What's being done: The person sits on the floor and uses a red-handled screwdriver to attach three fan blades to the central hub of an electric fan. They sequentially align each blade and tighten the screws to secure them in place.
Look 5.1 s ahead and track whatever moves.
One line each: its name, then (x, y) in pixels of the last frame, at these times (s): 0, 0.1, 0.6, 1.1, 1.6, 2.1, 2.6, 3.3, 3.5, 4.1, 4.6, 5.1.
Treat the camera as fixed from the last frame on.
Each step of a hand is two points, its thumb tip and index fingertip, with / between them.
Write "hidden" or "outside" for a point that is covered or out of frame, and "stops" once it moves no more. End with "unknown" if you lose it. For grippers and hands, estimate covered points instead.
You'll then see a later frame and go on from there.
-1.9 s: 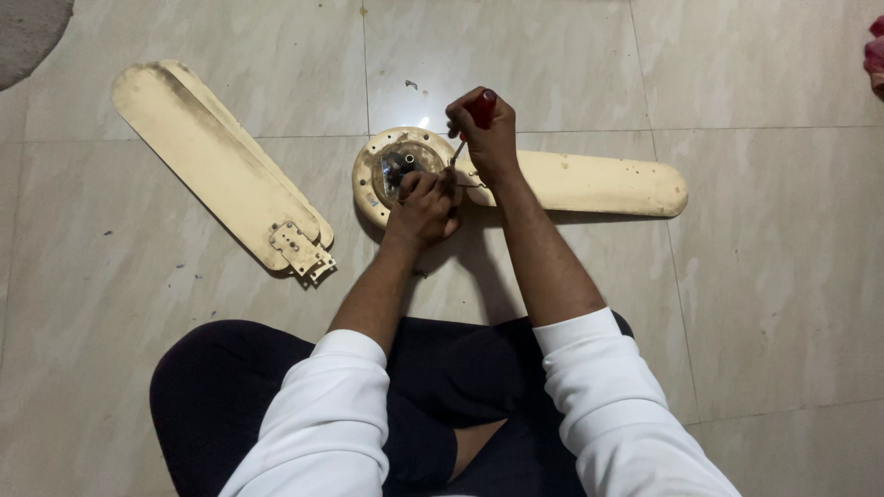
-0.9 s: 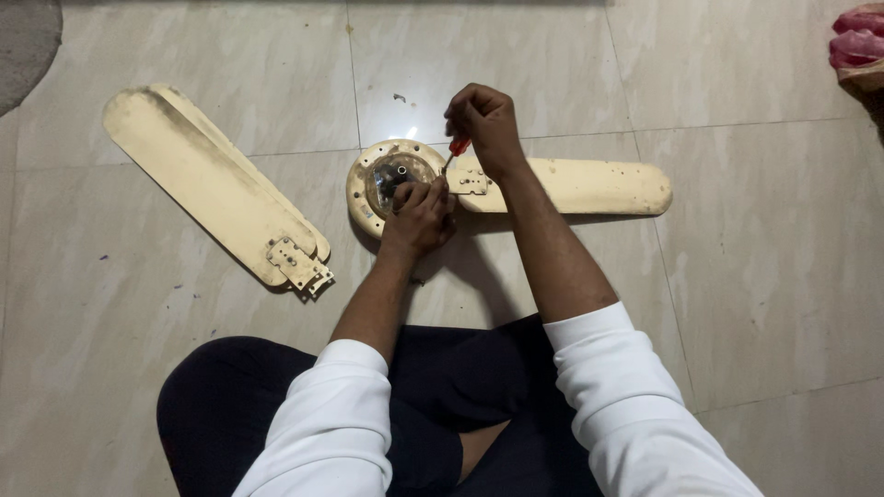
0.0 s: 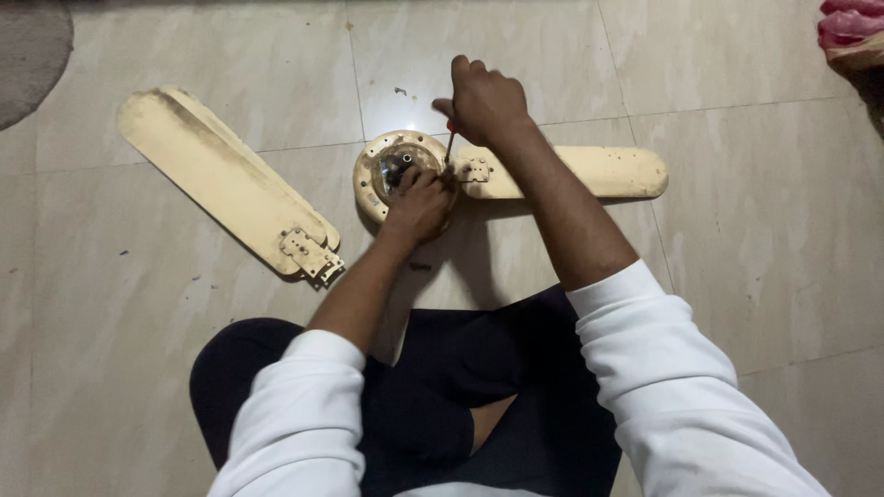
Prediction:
left hand: (442, 216)/(447, 189) (439, 203)/(451, 181) (418, 202)/(420, 149) (425, 200)/(422, 149) (424, 203)/(421, 151) (431, 194)/(421, 147) (428, 195)/(421, 145) stops
right hand: (437, 107)/(466, 78) (450, 108)/(465, 87) (453, 105)/(482, 95) (446, 113)/(486, 115) (442, 110)/(472, 96) (454, 103)/(452, 92) (457, 103)/(479, 92) (464, 109)/(459, 93) (452, 109)/(470, 98) (452, 112)/(477, 103) (463, 106)/(466, 91) (450, 106)/(485, 113)

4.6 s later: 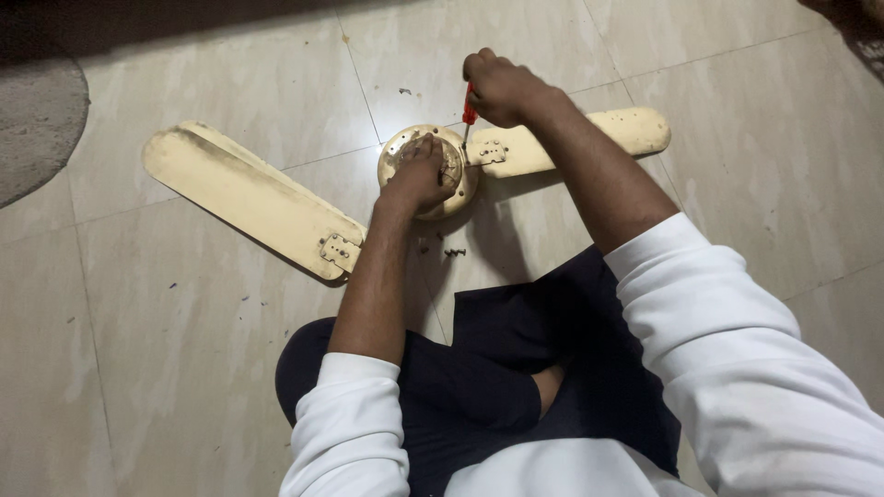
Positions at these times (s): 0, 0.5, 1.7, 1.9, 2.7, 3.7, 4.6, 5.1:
red-handled screwdriver: (470, 110) (477, 114) (466, 120) (471, 115) (467, 115) (473, 119) (486, 144) (465, 183)
round cream fan motor hub: (428, 171) (425, 173) (425, 172) (425, 172) (425, 172) (425, 174) (431, 174) (451, 158)
left hand: (450, 191)/(436, 138) (451, 193)/(433, 141) (452, 191)/(437, 142) (449, 191)/(435, 139) (449, 193)/(435, 142) (449, 197)/(436, 143) (456, 169)/(432, 117) (459, 193)/(444, 170)
right hand: (473, 93)/(473, 77) (460, 94)/(494, 96) (464, 104)/(468, 95) (460, 86)/(487, 92) (473, 111)/(475, 105) (467, 82)/(489, 94) (518, 129)/(503, 135) (487, 182)/(474, 173)

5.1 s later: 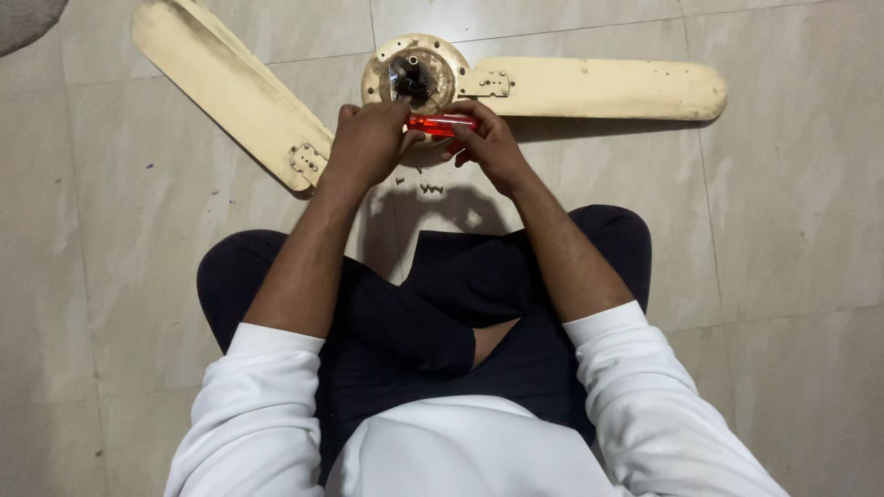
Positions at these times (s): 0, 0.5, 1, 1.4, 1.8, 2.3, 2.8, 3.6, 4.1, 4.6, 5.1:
red-handled screwdriver: (431, 124) (410, 118) (421, 137) (419, 151) (420, 149) (423, 150) (417, 147) (413, 135) (414, 139) (424, 135) (427, 133)
round cream fan motor hub: (416, 87) (416, 87) (416, 87) (406, 85) (405, 85) (408, 85) (407, 82) (413, 74) (412, 73) (406, 66) (407, 67)
cream fan blade: (594, 88) (594, 88) (594, 88) (605, 101) (600, 102) (606, 97) (603, 102) (595, 170) (585, 178) (595, 132) (596, 142)
small dark screw: hidden hidden (432, 174) (461, 84) (460, 91) hidden hidden hidden hidden hidden hidden
left hand: (420, 137)/(409, 104) (397, 133)/(394, 103) (404, 152)/(408, 134) (403, 165)/(417, 152) (415, 162)/(414, 152) (416, 154)/(420, 150) (414, 149)/(415, 137) (403, 144)/(414, 110) (405, 149)/(410, 139) (411, 140)/(419, 132) (416, 136)/(423, 132)
right hand: (454, 128)/(447, 112) (426, 173)/(439, 185) (438, 177)/(438, 168) (464, 89)/(467, 83) (462, 95)/(465, 87) (462, 99)/(465, 94) (465, 104)/(463, 96) (459, 110)/(452, 104) (456, 105)/(448, 97) (461, 91)/(457, 86) (465, 94)/(461, 93)

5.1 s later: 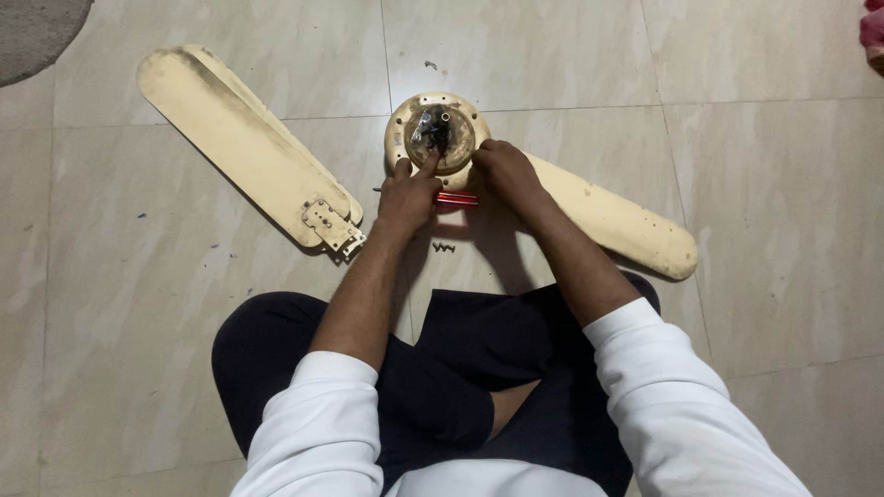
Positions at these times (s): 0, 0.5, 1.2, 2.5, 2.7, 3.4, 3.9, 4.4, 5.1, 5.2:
red-handled screwdriver: (445, 197) (446, 198) (448, 197) (486, 140) (497, 135) (494, 130) (494, 133) (495, 134) (482, 136) (480, 135)
left hand: (435, 199)/(441, 195) (431, 204)/(439, 198) (432, 203)/(439, 198) (469, 164)/(473, 128) (471, 165)/(475, 126) (467, 175)/(478, 132) (466, 171)/(476, 133) (469, 171)/(480, 132) (478, 161)/(478, 111) (484, 160)/(477, 101)
right hand: (482, 166)/(478, 165) (478, 165)/(481, 160) (479, 167)/(480, 157) (490, 164)/(488, 139) (489, 148)/(504, 113) (496, 143)/(498, 115) (496, 144)/(496, 120) (493, 146)/(496, 122) (473, 145)/(490, 125) (468, 146)/(487, 124)

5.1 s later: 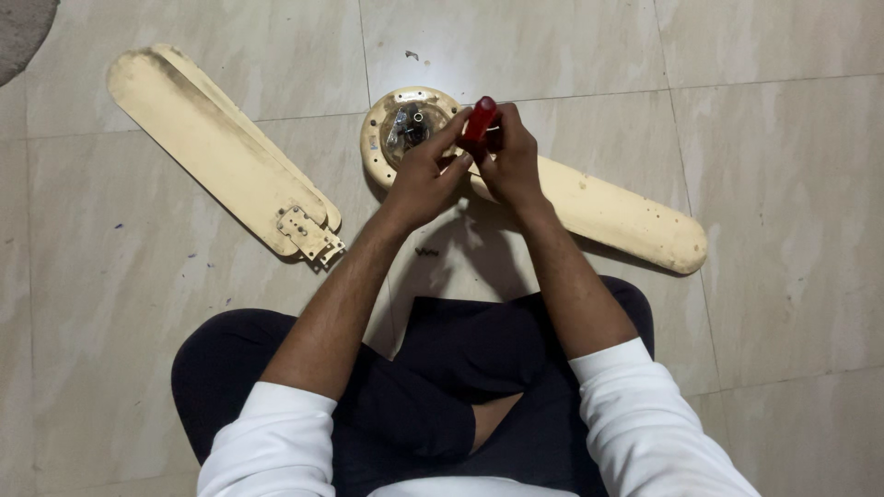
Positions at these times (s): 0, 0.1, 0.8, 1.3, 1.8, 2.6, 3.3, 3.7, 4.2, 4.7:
left hand: (470, 157)/(471, 102) (477, 157)/(468, 91) (485, 138)/(496, 121) (487, 126)/(494, 96) (498, 133)/(491, 79) (485, 123)/(492, 93) (491, 135)/(466, 110) (484, 128)/(480, 109) (486, 132)/(491, 99) (483, 136)/(496, 111)
right hand: (468, 138)/(486, 115) (462, 139)/(482, 115) (482, 156)/(471, 136) (471, 152)/(462, 137) stops

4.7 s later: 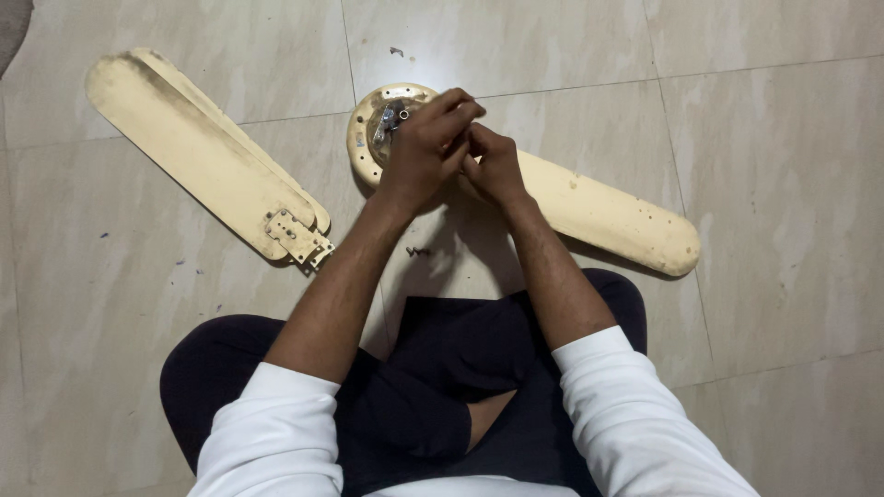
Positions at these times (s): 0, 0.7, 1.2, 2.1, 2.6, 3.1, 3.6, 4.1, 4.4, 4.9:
red-handled screwdriver: (460, 135) (455, 130) (469, 142) (467, 155) (472, 143) (410, 190) (402, 200) (383, 197) (379, 216) (391, 211)
cream fan blade: (583, 208) (583, 208) (583, 208) (583, 208) (583, 208) (613, 238) (593, 217) (593, 217) (593, 216) (603, 209)
left hand: (469, 137)/(480, 112) (467, 126)/(468, 102) (477, 148)/(477, 130) (474, 152)/(493, 116) (475, 148)/(490, 114) (410, 164)/(399, 122) (404, 169)/(394, 146) (388, 165)/(380, 149) (397, 176)/(390, 163) (397, 182)/(396, 145)
right hand: (458, 151)/(458, 142) (458, 153)/(458, 147) (459, 149)/(458, 147) (473, 171)/(464, 165) (465, 167)/(464, 157) (474, 182)/(471, 173) (473, 221)/(471, 199) (468, 220)/(473, 187) (469, 218)/(475, 177) (466, 192)/(467, 146)

